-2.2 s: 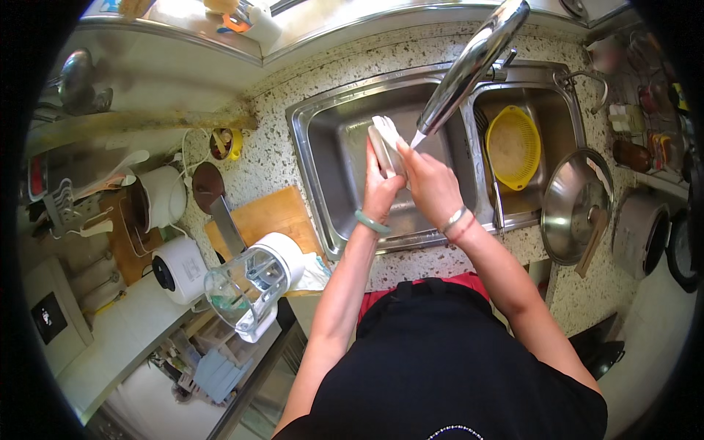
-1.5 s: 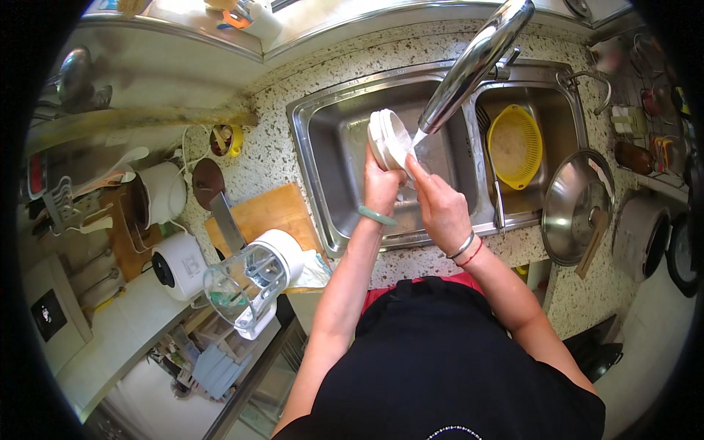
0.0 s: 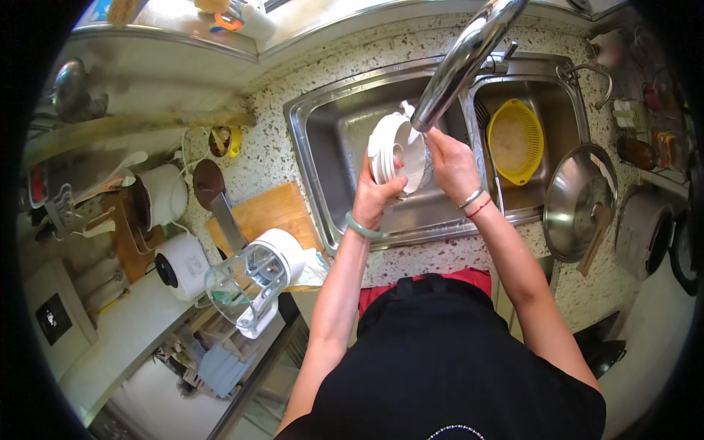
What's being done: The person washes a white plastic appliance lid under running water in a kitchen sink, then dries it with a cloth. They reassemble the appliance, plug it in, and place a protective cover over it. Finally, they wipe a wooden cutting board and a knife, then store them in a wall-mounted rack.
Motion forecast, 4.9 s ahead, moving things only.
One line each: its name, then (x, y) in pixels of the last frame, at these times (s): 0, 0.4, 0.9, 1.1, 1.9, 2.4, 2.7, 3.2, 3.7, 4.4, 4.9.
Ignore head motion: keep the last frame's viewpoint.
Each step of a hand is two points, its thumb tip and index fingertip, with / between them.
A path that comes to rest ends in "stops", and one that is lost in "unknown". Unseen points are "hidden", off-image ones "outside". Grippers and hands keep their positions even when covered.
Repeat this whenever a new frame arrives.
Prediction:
white plastic lid with center hole: (398, 152) (402, 159) (402, 158) (394, 152) (386, 147) (383, 145) (389, 160) (395, 186) (392, 182) (367, 154) (371, 146)
small white cleaning brush: (412, 114) (409, 114) (412, 114) (417, 122) (379, 159) (382, 162) (403, 128) (399, 146) (409, 144) (410, 165) (416, 156)
left hand: (404, 180)/(391, 152) (409, 185)/(392, 145) (413, 188)/(389, 138) (414, 190)/(398, 141) (356, 146)/(371, 135) (357, 152)/(371, 137) (359, 157)/(372, 139) (351, 162)/(392, 154) (356, 165)/(391, 149) (316, 161)/(351, 141) (333, 141)/(354, 126)
right hand: (429, 147)/(420, 123) (429, 147)/(416, 121) (422, 135)/(416, 126) (419, 142)/(415, 129) (405, 174)/(389, 154) (407, 180)/(389, 157) (426, 145)/(415, 128) (422, 149)/(404, 147) (437, 149)/(422, 142) (429, 185)/(417, 164) (433, 179)/(425, 155)

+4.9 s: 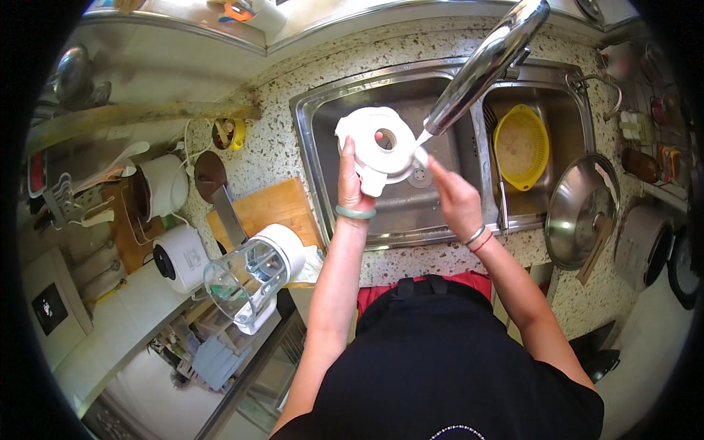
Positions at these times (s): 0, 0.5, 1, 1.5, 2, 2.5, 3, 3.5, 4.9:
white plastic lid with center hole: (377, 144) (401, 147) (390, 149) (385, 149) (388, 149) (389, 150) (379, 140) (394, 144) (396, 146)
small white cleaning brush: (422, 157) (418, 138) (414, 121) (403, 121) (406, 121) (407, 117) (385, 161) (404, 156) (385, 142)
left hand: (340, 138)/(361, 123) (378, 144)/(377, 135) (372, 150)/(380, 140) (375, 156)/(377, 144) (388, 153)/(387, 139) (384, 156)/(384, 145) (363, 146)/(365, 132) (377, 148)/(380, 135) (357, 144)/(386, 137)
right hand: (438, 181)/(432, 157) (406, 157)/(414, 145) (417, 148)/(422, 144) (400, 148)/(407, 141) (401, 151)/(401, 139) (395, 152)/(399, 152) (401, 177)/(395, 168) (425, 172)/(406, 156) (404, 158)/(404, 157)

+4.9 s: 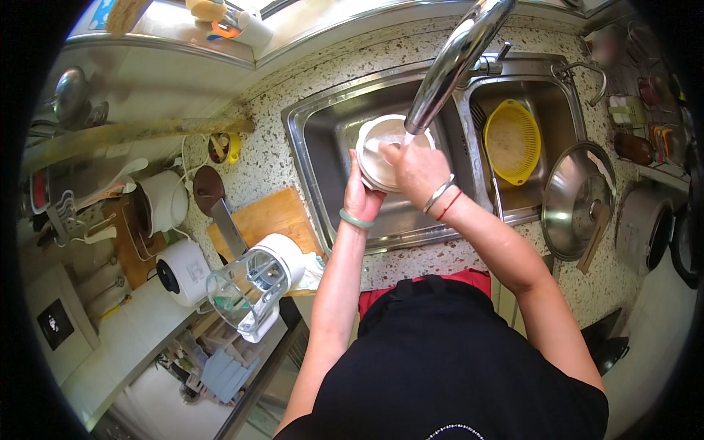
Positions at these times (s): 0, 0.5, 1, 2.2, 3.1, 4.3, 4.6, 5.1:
white plastic lid with center hole: (387, 150) (378, 156) (398, 161) (387, 178) (370, 163) (370, 180) stops
small white cleaning brush: (376, 146) (411, 111) hidden (390, 128) (403, 135) (405, 136) (402, 150) (393, 158)
small round white plastic cap: hidden hidden hidden hidden hidden (395, 162) (389, 156) (378, 152)
left hand: (348, 150)/(378, 141) (335, 153)/(363, 140) (383, 157)/(372, 149) (364, 155)/(383, 164) (392, 168)/(372, 150) (378, 145)/(388, 144) (368, 138)/(387, 136) (365, 137)/(377, 129)
right hand: (395, 161)/(395, 160) (404, 156)/(421, 118) (419, 168)/(434, 130) (392, 151)/(399, 134) (404, 154)/(396, 149) (397, 159)/(406, 153) (422, 158)/(418, 153) (407, 171)/(400, 158)

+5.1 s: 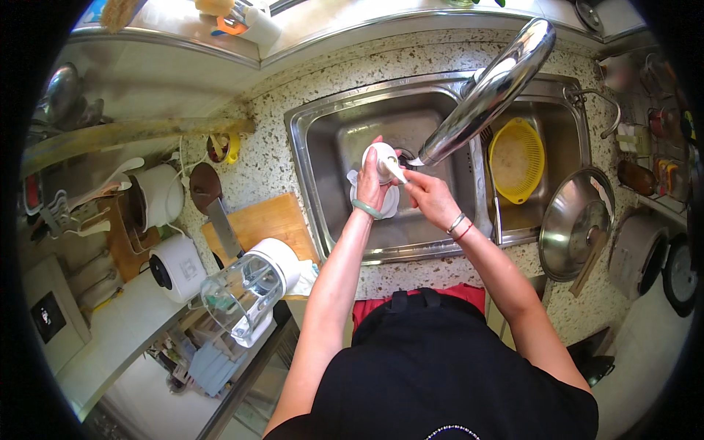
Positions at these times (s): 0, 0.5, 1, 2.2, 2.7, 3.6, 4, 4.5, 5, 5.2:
small white cleaning brush: (396, 170) (403, 167) (415, 160) (397, 166) (403, 163) (402, 162) (417, 158) (408, 160) (418, 156) (410, 162)
small round white plastic cap: (381, 162) (381, 158) (390, 159) (383, 154) (394, 162) (388, 153) (396, 154) (398, 160) stops
left hand: (369, 147)/(381, 138) (375, 143)/(382, 134) (372, 140)/(387, 133) (372, 139)/(388, 132) (379, 144)/(398, 142) (385, 135)/(392, 128) (376, 134)/(399, 129) (388, 140)/(405, 138) (388, 142)/(411, 140) (385, 140)/(406, 136)
right hand: (408, 185)/(403, 171) (418, 180)/(417, 180) (422, 177)/(415, 163) (405, 185)/(397, 173) (431, 187)/(405, 165) (423, 188)/(407, 167) (422, 176)/(421, 154) (426, 183)/(414, 159) (430, 181)/(423, 158) (423, 186)/(418, 161)

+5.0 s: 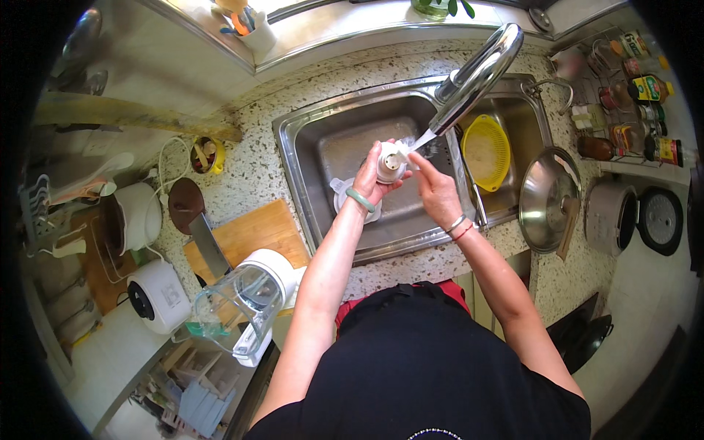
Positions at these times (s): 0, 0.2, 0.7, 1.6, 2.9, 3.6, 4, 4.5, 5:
small white cleaning brush: (406, 151) (397, 158) (393, 160) (408, 155) (404, 204) (389, 145) (415, 153) (410, 147) (402, 152)
left hand: (375, 143)/(393, 141) (371, 142)/(388, 138) (372, 140)/(382, 136) (381, 147)/(394, 146) (383, 140)/(390, 148) (369, 147)/(386, 144) (372, 147)/(375, 141) (384, 155)/(380, 145) (378, 153)/(380, 153)
right hand: (418, 172)/(411, 152) (411, 179)/(404, 157) (409, 181)/(399, 161) (397, 167)/(410, 156) (397, 155)/(397, 173) (387, 158)/(393, 159) (405, 159)/(401, 162) (400, 161)/(399, 166) (396, 169)/(398, 168)

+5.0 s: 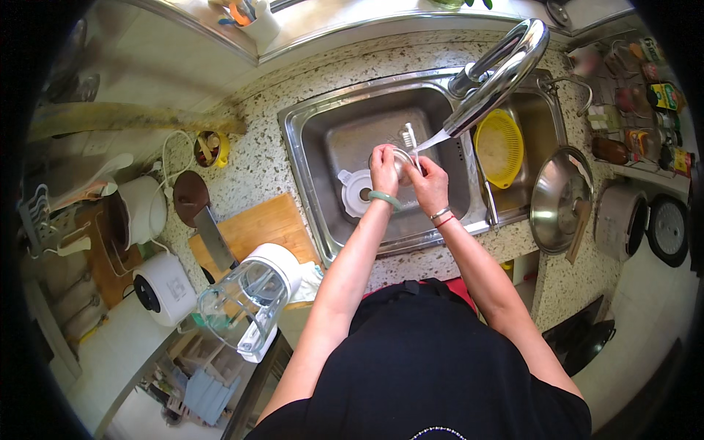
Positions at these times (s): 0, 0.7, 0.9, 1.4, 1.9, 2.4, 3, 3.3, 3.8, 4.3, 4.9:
small white cleaning brush: (412, 145) (421, 137) (411, 145) (405, 137) (417, 139) (428, 126) (424, 134) (434, 144) (434, 144) (425, 150) (415, 173)
small round white plastic cap: (400, 165) (398, 152) (397, 156) (394, 156) (406, 161) (409, 151) (409, 157) (409, 159) (411, 160) (400, 167) (384, 180)
left hand: (388, 146)/(390, 145) (395, 151)/(387, 142) (404, 154)/(393, 141) (398, 147)/(390, 145) (388, 146)/(396, 135) (400, 155)/(396, 138) (401, 148)/(400, 140) (390, 140)/(410, 147) (386, 149)/(401, 151) (386, 150)/(396, 155) (382, 173)/(380, 169)
right hand: (406, 163)/(408, 162) (405, 148)/(407, 154) (413, 143)/(396, 161) (410, 152)/(397, 152) (422, 147)/(404, 155) (429, 143)/(411, 147) (421, 149)/(413, 159) (418, 156)/(418, 155) (414, 158)/(416, 161) (424, 165)/(418, 167) (412, 185)/(412, 182)

